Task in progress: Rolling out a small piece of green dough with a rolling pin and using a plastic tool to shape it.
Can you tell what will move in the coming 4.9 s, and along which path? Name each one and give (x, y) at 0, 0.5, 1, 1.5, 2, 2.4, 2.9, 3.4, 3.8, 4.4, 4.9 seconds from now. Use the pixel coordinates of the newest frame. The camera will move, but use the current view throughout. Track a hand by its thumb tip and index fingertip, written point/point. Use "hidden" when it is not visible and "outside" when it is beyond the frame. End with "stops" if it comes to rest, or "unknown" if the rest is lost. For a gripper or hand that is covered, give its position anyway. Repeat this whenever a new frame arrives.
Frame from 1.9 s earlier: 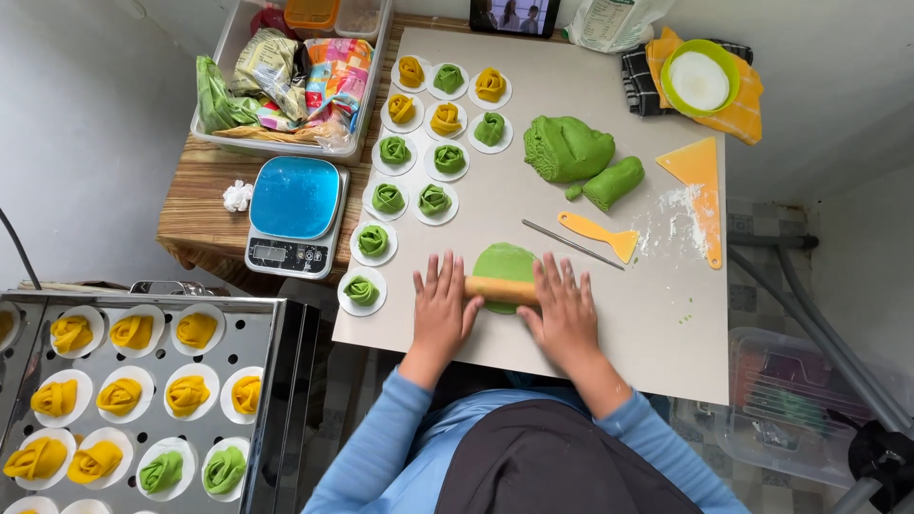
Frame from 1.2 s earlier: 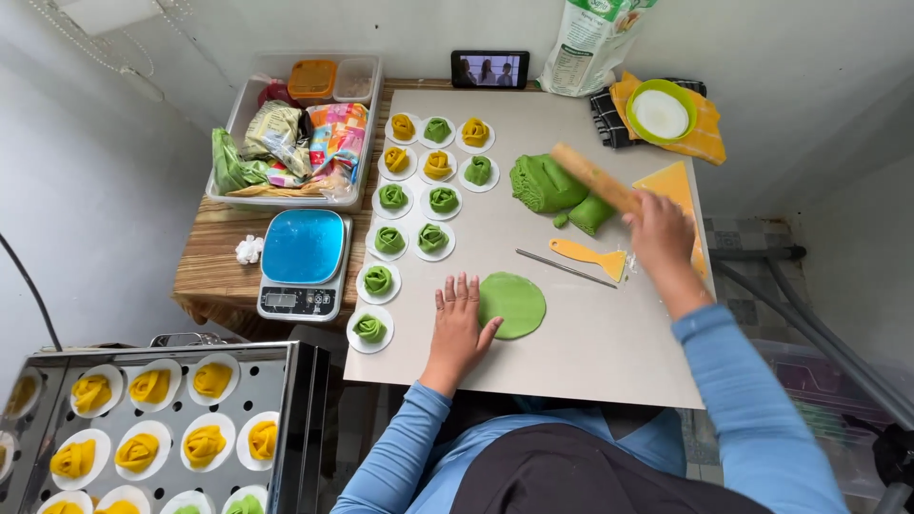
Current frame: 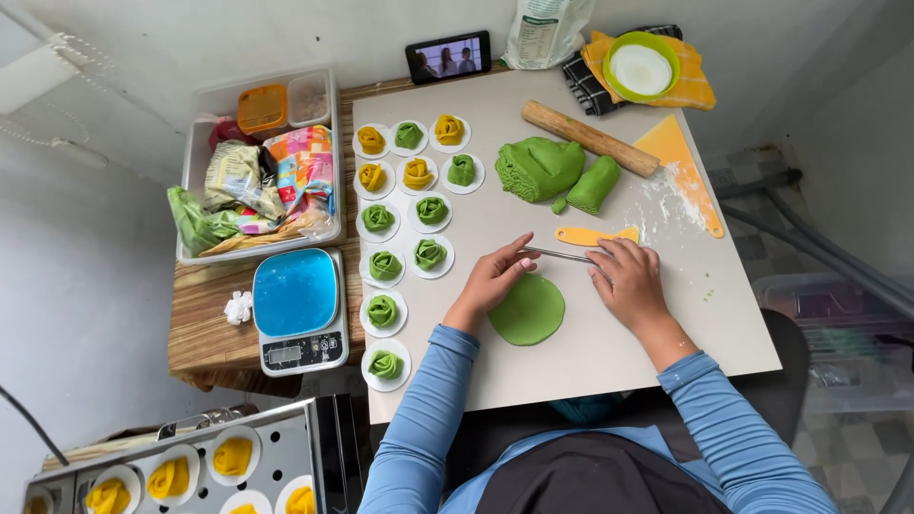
small orange plastic scraper with handle: (597, 238) (597, 238) (597, 238) (597, 238) (594, 235) (590, 246) (601, 245) (568, 269) (561, 305) stops
thin metal stick: (563, 256) (557, 259) (537, 263) (536, 261) (541, 260) (544, 258) (541, 257) (531, 254) stops
left hand: (528, 262)/(531, 231) (520, 258)/(525, 230) (523, 265)/(531, 240) (522, 255)/(530, 238) (523, 263)/(526, 241) (516, 265)/(525, 244) (516, 264)/(523, 244) (512, 257)/(502, 229) stops
right hand: (592, 270)/(589, 257) (588, 269)/(587, 263) (540, 266)/(543, 266) (542, 262)/(546, 260) (595, 245)/(591, 238) (595, 250)/(590, 237) (600, 246)/(608, 244) (562, 275)/(575, 265) (552, 310)/(564, 295) (546, 309)/(550, 302) (540, 306)/(540, 302)

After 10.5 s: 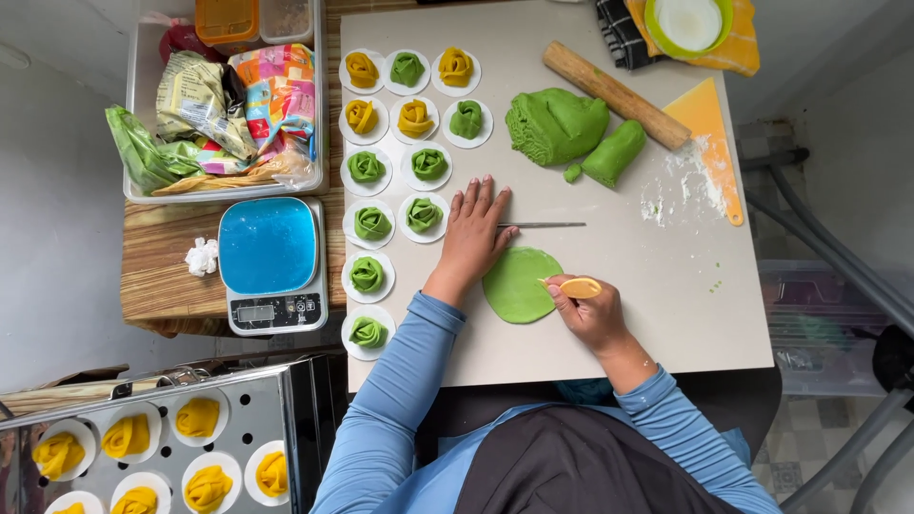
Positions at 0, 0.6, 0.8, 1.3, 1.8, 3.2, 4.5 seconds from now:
small orange plastic scraper with handle: (573, 287) (571, 288) (571, 286) (567, 292) (561, 294) (582, 306) (571, 270)
right hand: (552, 286)/(547, 283) (551, 285)/(547, 286) (551, 284)/(545, 285) (547, 288)/(542, 289) (542, 291)/(539, 290) (563, 305)/(562, 308) (552, 273)/(565, 271)

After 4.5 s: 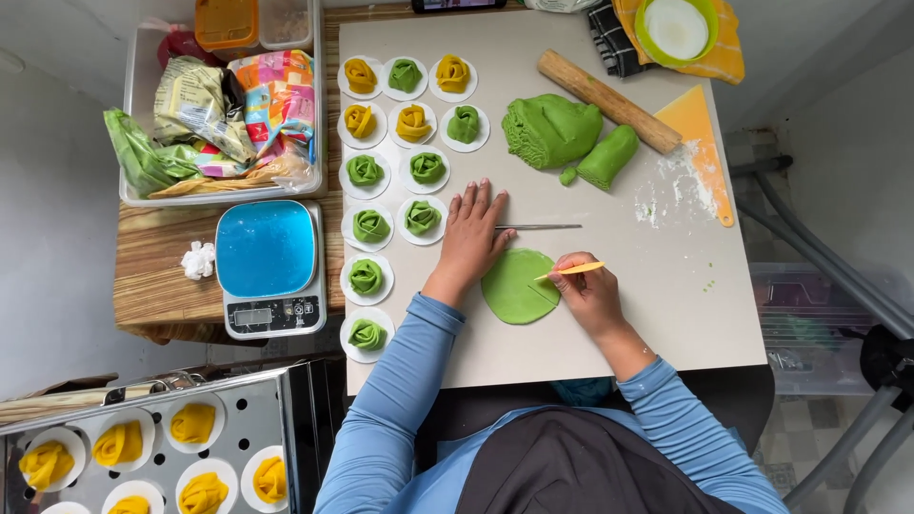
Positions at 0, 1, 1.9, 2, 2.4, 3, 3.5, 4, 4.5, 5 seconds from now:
small orange plastic scraper with handle: (570, 270) (558, 272) (559, 274) (560, 270) (571, 263) (587, 262) (596, 263) (588, 261) stops
thin metal stick: (536, 227) (536, 227) (536, 227) (536, 227) (536, 227) (536, 227) (536, 227) (538, 222) (533, 205) (531, 206)
right hand: (551, 273)/(564, 271) (542, 273)/(553, 270) (542, 270)/(551, 269) (544, 267)/(553, 267) (552, 262)/(565, 261) (570, 257)/(578, 259) (578, 256)/(583, 242) (567, 260)/(583, 232) (568, 260)/(590, 227) (568, 259)/(593, 225)

